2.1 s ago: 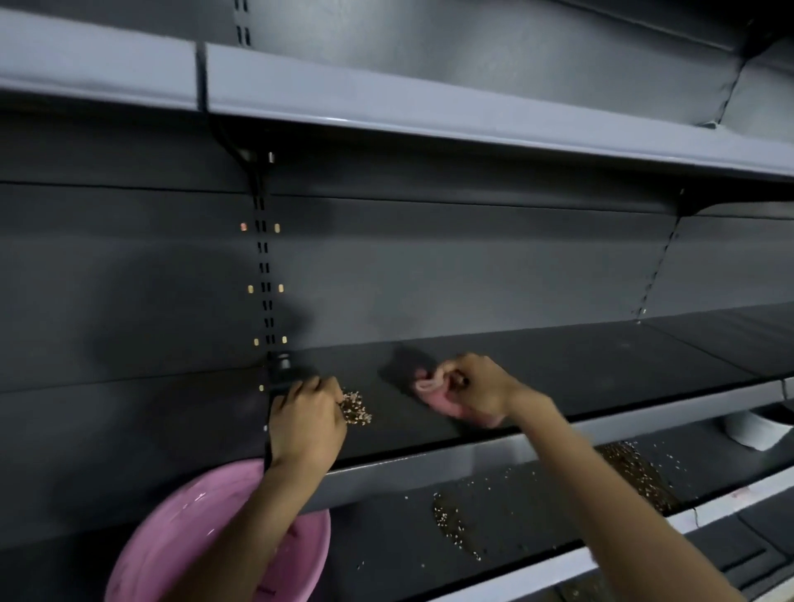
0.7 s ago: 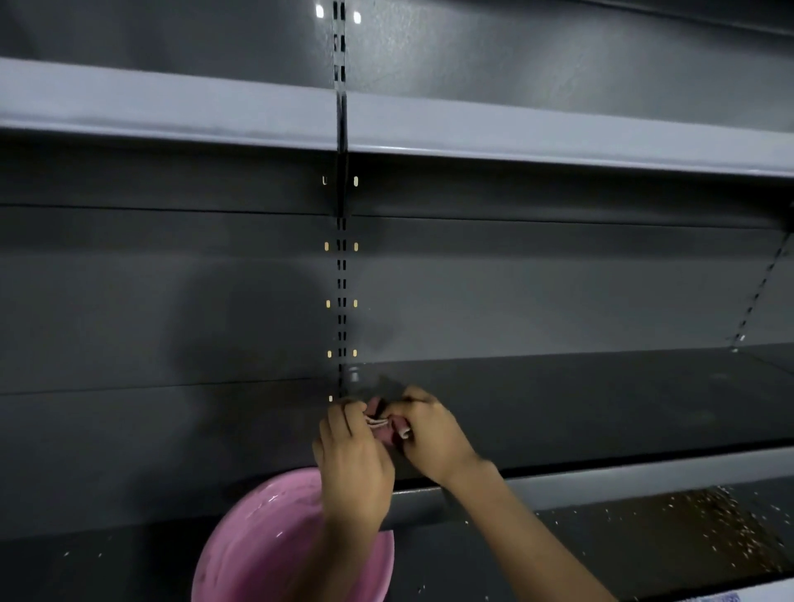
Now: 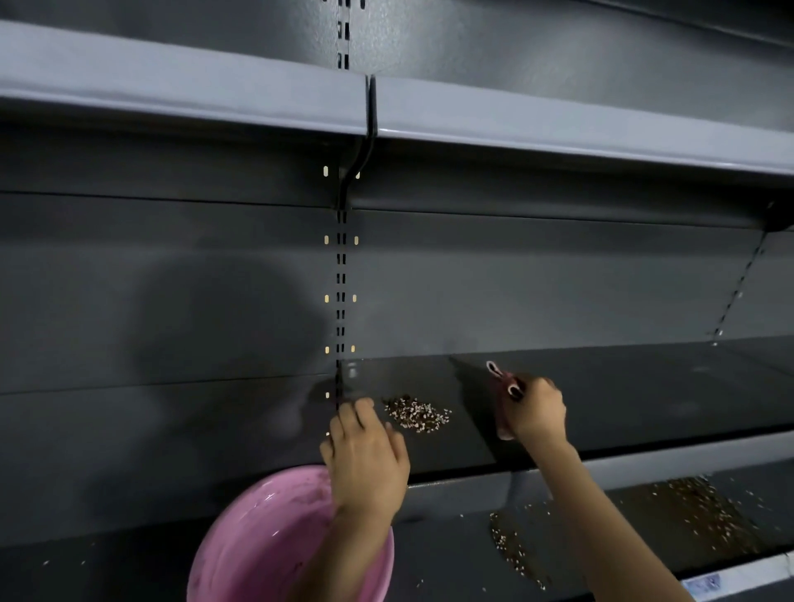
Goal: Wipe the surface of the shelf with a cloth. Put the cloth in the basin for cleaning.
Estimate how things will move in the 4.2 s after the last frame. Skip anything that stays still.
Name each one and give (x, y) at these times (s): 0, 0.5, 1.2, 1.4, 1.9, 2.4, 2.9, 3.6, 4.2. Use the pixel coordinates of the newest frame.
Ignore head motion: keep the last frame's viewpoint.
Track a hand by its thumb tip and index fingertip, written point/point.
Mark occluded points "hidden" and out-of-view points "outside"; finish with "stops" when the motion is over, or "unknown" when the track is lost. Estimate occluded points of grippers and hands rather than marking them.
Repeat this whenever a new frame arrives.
pink cloth: (504, 397) (450, 395) (534, 392) (526, 399) (443, 392) (441, 402) (437, 385) (443, 394) (277, 442)
left hand: (386, 437)/(375, 417) (387, 444)/(375, 425) (387, 427)/(370, 410) (402, 414)/(385, 399) (392, 417)/(377, 402) (396, 417)/(379, 402) (427, 440)/(420, 417) (337, 443)/(334, 438) (205, 528)/(208, 516)
right hand: (508, 386)/(512, 390) (455, 388)/(458, 386) (545, 389)/(546, 395) (532, 399)/(538, 404) (460, 388)/(450, 379) (450, 391)/(448, 382) (450, 379)/(443, 373) (459, 392)/(453, 384) (280, 424)/(284, 418)

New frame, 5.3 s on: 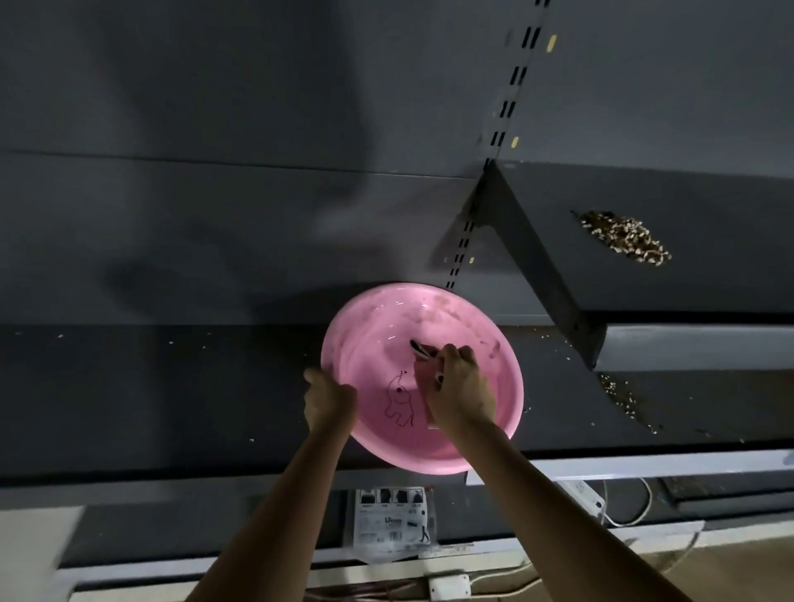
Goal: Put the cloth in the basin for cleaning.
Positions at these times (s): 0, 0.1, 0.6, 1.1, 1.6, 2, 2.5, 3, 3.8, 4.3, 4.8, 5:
pink cloth: (427, 375) (428, 362) (370, 292) (549, 169) (767, 207) (677, 209) (533, 238) (676, 181) (566, 221) (597, 166) (533, 191) (605, 177)
pink plastic basin: (419, 379) (416, 374) (380, 342) (434, 312) (480, 327) (491, 330) (491, 328) (489, 331) (461, 321) (439, 309) (445, 307) (446, 309)
small pile of grain debris: (625, 237) (625, 237) (625, 237) (625, 237) (625, 237) (625, 237) (520, 295) (534, 345) (506, 343) (483, 326) (490, 327) (491, 329)
left hand: (336, 395)/(324, 378) (332, 385)/(321, 364) (264, 348)/(246, 324) (333, 287)/(311, 274) (412, 295)/(383, 278) (421, 298)/(391, 283) (427, 291)/(410, 275) (418, 300)/(387, 278) (379, 288)/(353, 265) (349, 272)/(340, 263) (371, 261)/(345, 236) (373, 266)/(346, 238)
right hand: (431, 358)/(442, 357) (438, 349)/(446, 346) (380, 282)/(387, 268) (571, 146)/(552, 135) (782, 217)/(774, 207) (689, 207)/(678, 221) (554, 236)/(536, 234) (700, 167)/(673, 179) (601, 217)/(552, 205) (611, 180)/(598, 155) (547, 197)/(522, 190) (607, 179)/(611, 176)

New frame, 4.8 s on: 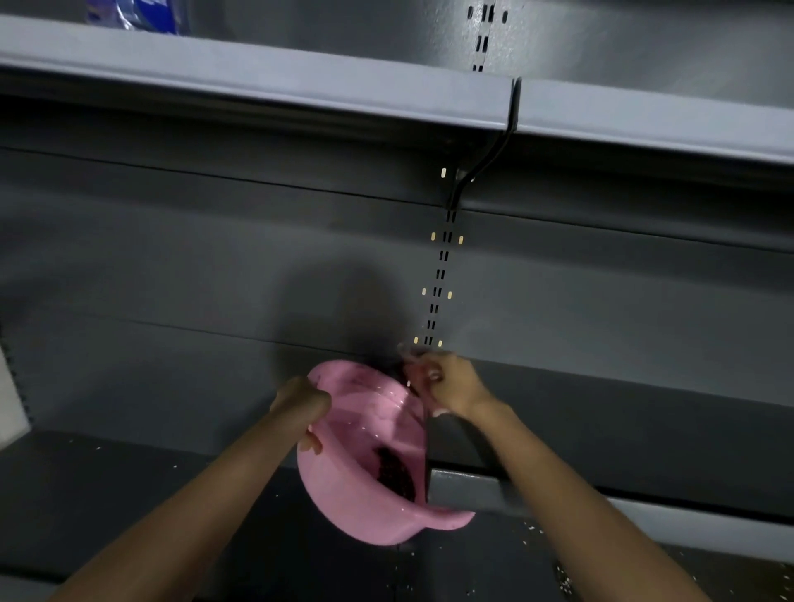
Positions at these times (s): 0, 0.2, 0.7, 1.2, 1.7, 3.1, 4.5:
pink cloth: (419, 379) (489, 373) (417, 366) (555, 411) (439, 399) (320, 472) (480, 396)
pink plastic basin: (372, 456) (374, 458) (383, 462) (395, 478) (401, 488) (340, 515) (363, 488)
small pile of grain debris: (395, 474) (396, 476) (411, 473) (415, 500) (428, 516) hidden (364, 504)
left hand: (312, 412)/(307, 394) (315, 415)/(308, 395) (330, 418)/(330, 416) (332, 442)/(318, 425) (326, 452)/(317, 438) (264, 527)/(257, 512) (431, 387)/(433, 378)
right hand: (426, 383)/(415, 378) (488, 375)/(496, 373) (418, 371)/(415, 373) (554, 412)/(556, 410) (437, 381)/(433, 386) (321, 481)/(325, 480) (479, 420)/(476, 400)

